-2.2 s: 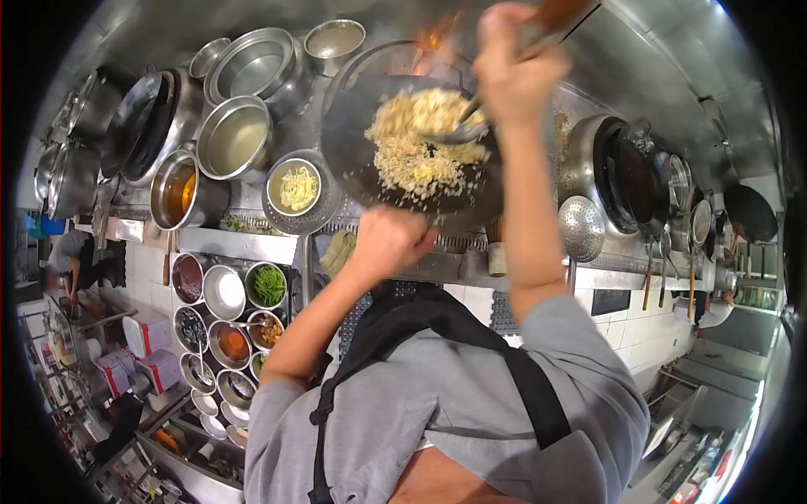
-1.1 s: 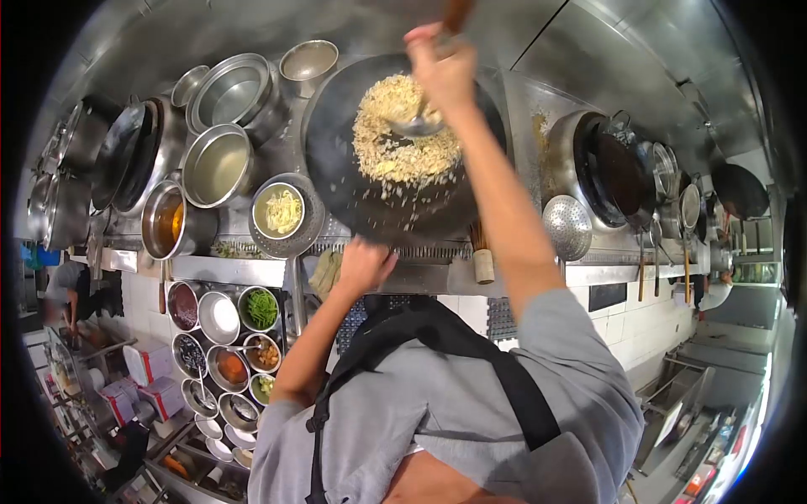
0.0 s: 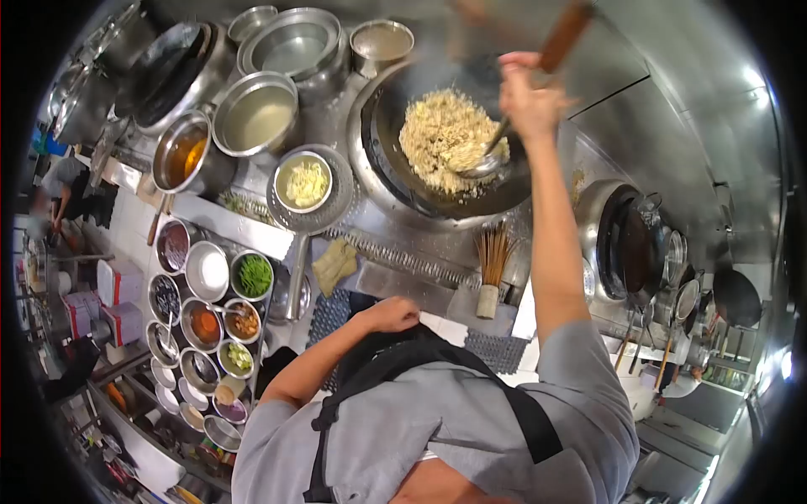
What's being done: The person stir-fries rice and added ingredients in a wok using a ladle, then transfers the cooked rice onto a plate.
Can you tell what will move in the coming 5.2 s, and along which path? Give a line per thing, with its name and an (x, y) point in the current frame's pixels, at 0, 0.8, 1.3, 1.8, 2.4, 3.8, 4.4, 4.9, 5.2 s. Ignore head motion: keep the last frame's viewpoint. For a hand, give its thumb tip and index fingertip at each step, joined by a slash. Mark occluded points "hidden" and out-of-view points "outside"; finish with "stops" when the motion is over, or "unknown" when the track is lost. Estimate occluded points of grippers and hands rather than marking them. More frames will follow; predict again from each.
steel ladle with wooden handle: (504, 126) (504, 137) (528, 130) (489, 128) (525, 144) (493, 220) (504, 209) (510, 222) (510, 222)
small steel bowl: (303, 181) (303, 181) (303, 181) (305, 182) (313, 184) (472, 88) (360, 227) outside outside
chopped yellow and green vegetables: (305, 184) (305, 184) (305, 184) (307, 184) (313, 190) (440, 110) (435, 126) stops
left hand: (413, 325)/(414, 319) (434, 336)/(440, 319) (406, 323)/(406, 312) (297, 207)/(295, 207) (294, 206)/(294, 204) (438, 93)/(436, 87) (330, 229)/(332, 219) (284, 502)/(281, 496) outside
right hand: (513, 68)/(505, 66) (505, 117)/(499, 115) (563, 105)/(560, 103) (484, 94)/(476, 95) (536, 111)/(532, 106) (511, 272)/(518, 239) (523, 263)/(526, 239) (376, 398)/(364, 390) (314, 423)/(303, 416)

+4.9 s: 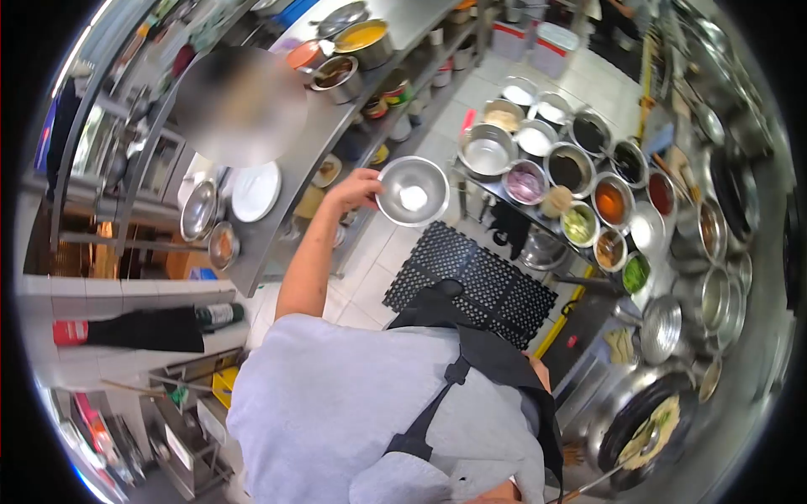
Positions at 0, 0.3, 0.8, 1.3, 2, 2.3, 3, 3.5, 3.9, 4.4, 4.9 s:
steel ladle with wooden handle: (605, 476) (605, 476) (605, 476) (605, 476) (605, 476) (605, 476) (605, 476) (624, 466) (650, 462) (648, 466) (630, 464)
small steel bowl: (412, 192) (305, 132) (296, 88) hidden hidden hidden hidden hidden hidden hidden hidden
tan seasoning shaker bottle: (556, 200) (556, 200) (556, 200) (573, 189) (682, 438) (669, 452) (698, 411) (687, 357) (590, 235) (586, 208) (569, 216)
left hand: (384, 188)/(390, 186) (304, 154)/(308, 155) (505, 187)/(504, 172) (579, 212)/(578, 183) (673, 435)/(688, 429) (662, 446)/(671, 443) (695, 401)/(700, 399) (673, 361)/(686, 345) (594, 247)/(591, 218) (593, 217)/(581, 188) (572, 224)/(556, 192)
right hand: (520, 367)/(525, 354) (524, 301)/(529, 288) (496, 374)/(501, 370) (492, 425)/(497, 421) (492, 438)/(495, 436) (484, 434)/(482, 433) (504, 446)/(503, 443) (603, 477)/(615, 478) (646, 465)/(646, 462) (642, 467)/(644, 464) (621, 465)/(626, 466)

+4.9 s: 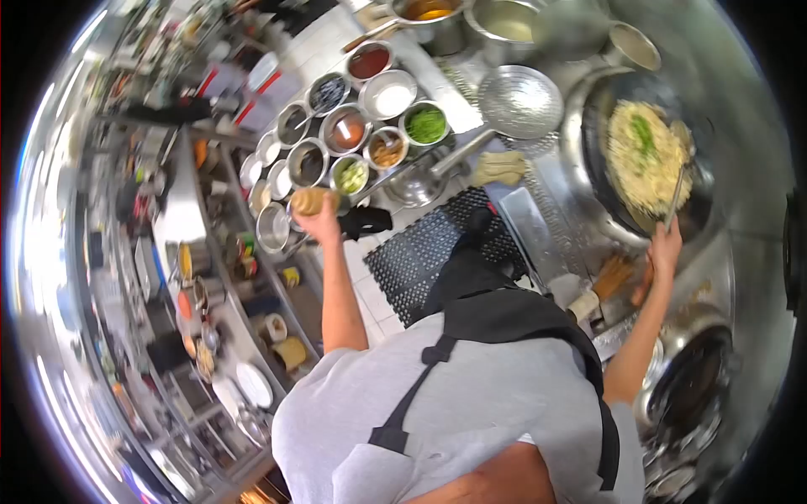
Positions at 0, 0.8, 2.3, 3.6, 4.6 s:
black wok: (651, 154) (651, 154) (647, 165) (647, 177) (626, 178)
steel ladle with wooden handle: (672, 208) (675, 188) (641, 248) (698, 152) (732, 173)
fried rice: (646, 155) (647, 158) (664, 163) (645, 169) (658, 164)
tan seasoning shaker bottle: (314, 202) (329, 204) (334, 187) stops
left hand: (327, 197)/(299, 202) (328, 204)/(298, 210) (598, 215)/(588, 206) (577, 212)/(566, 199) (561, 222)/(553, 210)
right hand: (660, 224)/(670, 214) (668, 203)/(677, 188) (623, 288)/(643, 271) (757, 125)/(754, 124) (768, 134)/(765, 133)

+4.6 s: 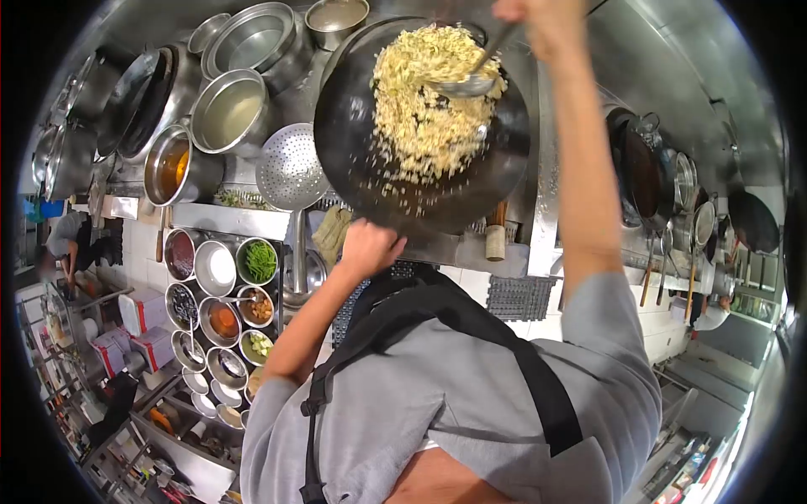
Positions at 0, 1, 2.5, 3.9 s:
black wok: (422, 129) (421, 126) (434, 113) (431, 79)
steel ladle with wooden handle: (494, 48) (531, 52) (443, 56) (466, 43)
fried rice: (431, 101) (418, 94) (435, 100) (427, 81)
left hand: (408, 232)/(393, 232) (420, 213)/(398, 215) (420, 222)/(404, 223) (438, 164)/(422, 167)
right hand: outside outside outside/(429, 21) outside

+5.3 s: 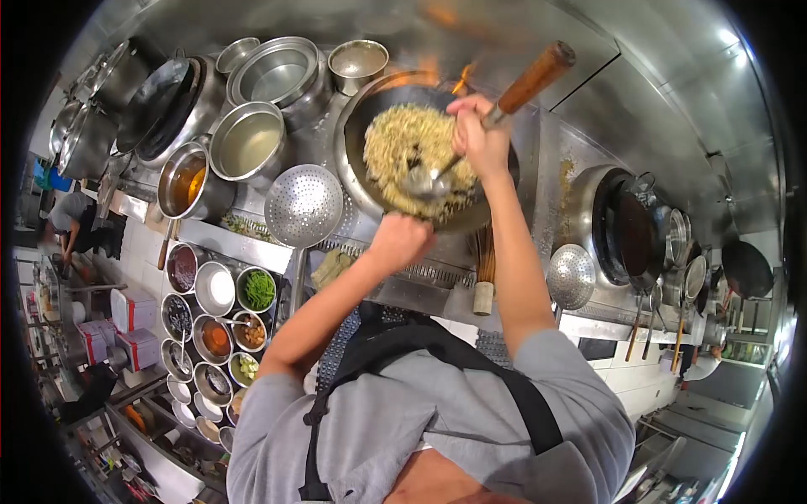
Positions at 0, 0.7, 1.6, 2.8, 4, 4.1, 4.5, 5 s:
black wok: (432, 154) (434, 170) (427, 164) (430, 162) (433, 145) stops
steel ladle with wooden handle: (469, 141) (478, 120) (467, 240) (475, 241) (466, 208) (492, 212) (487, 183) (481, 191)
fried rice: (414, 155) (435, 155) (413, 179) (431, 145) (435, 155) (432, 158) (421, 144) (422, 135)
olive-green cloth: (332, 268) (332, 268) (332, 268) (332, 268) (340, 291) (339, 292) (342, 288) (339, 296)
left hand: (431, 235)/(417, 234) (407, 275)/(394, 272) (425, 243)/(408, 243) (417, 256)/(402, 256) (335, 279)/(348, 273) (334, 279)/(350, 277) (333, 272)/(353, 272) (333, 282)/(348, 279)
right hand: (465, 108)/(460, 109) (474, 74)/(469, 81) (464, 246)/(466, 218) (478, 269)/(487, 233) (479, 231)/(475, 203) (508, 241)/(505, 212) (496, 200)/(494, 177) (488, 205)/(487, 183)

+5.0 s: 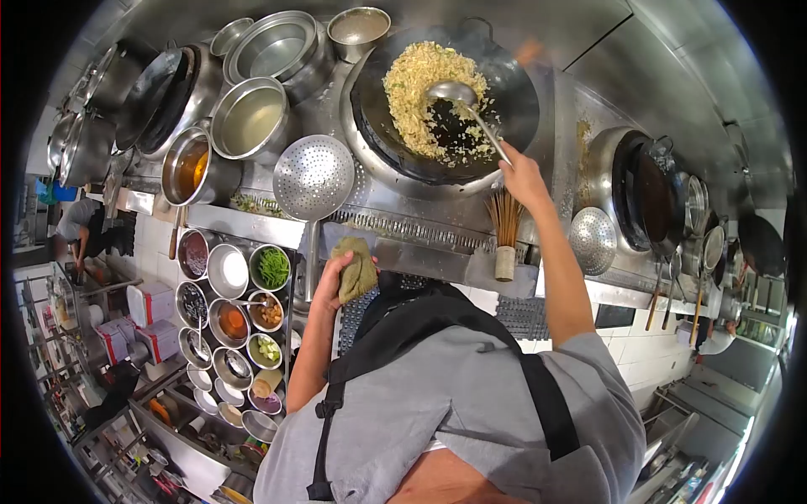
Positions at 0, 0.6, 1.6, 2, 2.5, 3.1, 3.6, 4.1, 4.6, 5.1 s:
black wok: (445, 106) (445, 106) (435, 131) (435, 137) (439, 127) (432, 131) (442, 119) (449, 102) (453, 100) (447, 104)
steel ladle with wooden handle: (499, 151) (499, 155) (479, 226) (479, 194) (471, 174) (478, 223) (482, 210) (508, 198) (500, 151) (497, 187)
fried rice: (432, 94) (426, 99) (426, 118) (442, 94) (451, 92) (437, 120) (445, 133) (447, 116) (441, 109) (442, 111)
olive-green cloth: (356, 267) (358, 268) (409, 220) (396, 254) (402, 240) (404, 235) (417, 208) (426, 184) (377, 262) (426, 181)
left hand: (348, 253)/(364, 249) (355, 252)/(365, 246) (422, 194)/(424, 192) (409, 232)/(411, 220) (410, 224)/(412, 215) (417, 213)/(419, 206) (424, 203)/(428, 198) (430, 169)/(430, 170) (365, 240)/(384, 240) (432, 162)/(441, 168)
right hand: (507, 165)/(505, 143) (489, 136)/(494, 143) (487, 253)/(485, 220) (476, 207)/(483, 173) (477, 209)/(483, 176) (489, 237)/(485, 199) (494, 237)/(488, 198) (517, 230)/(522, 201) (496, 151)/(500, 138) (507, 213)/(507, 179)

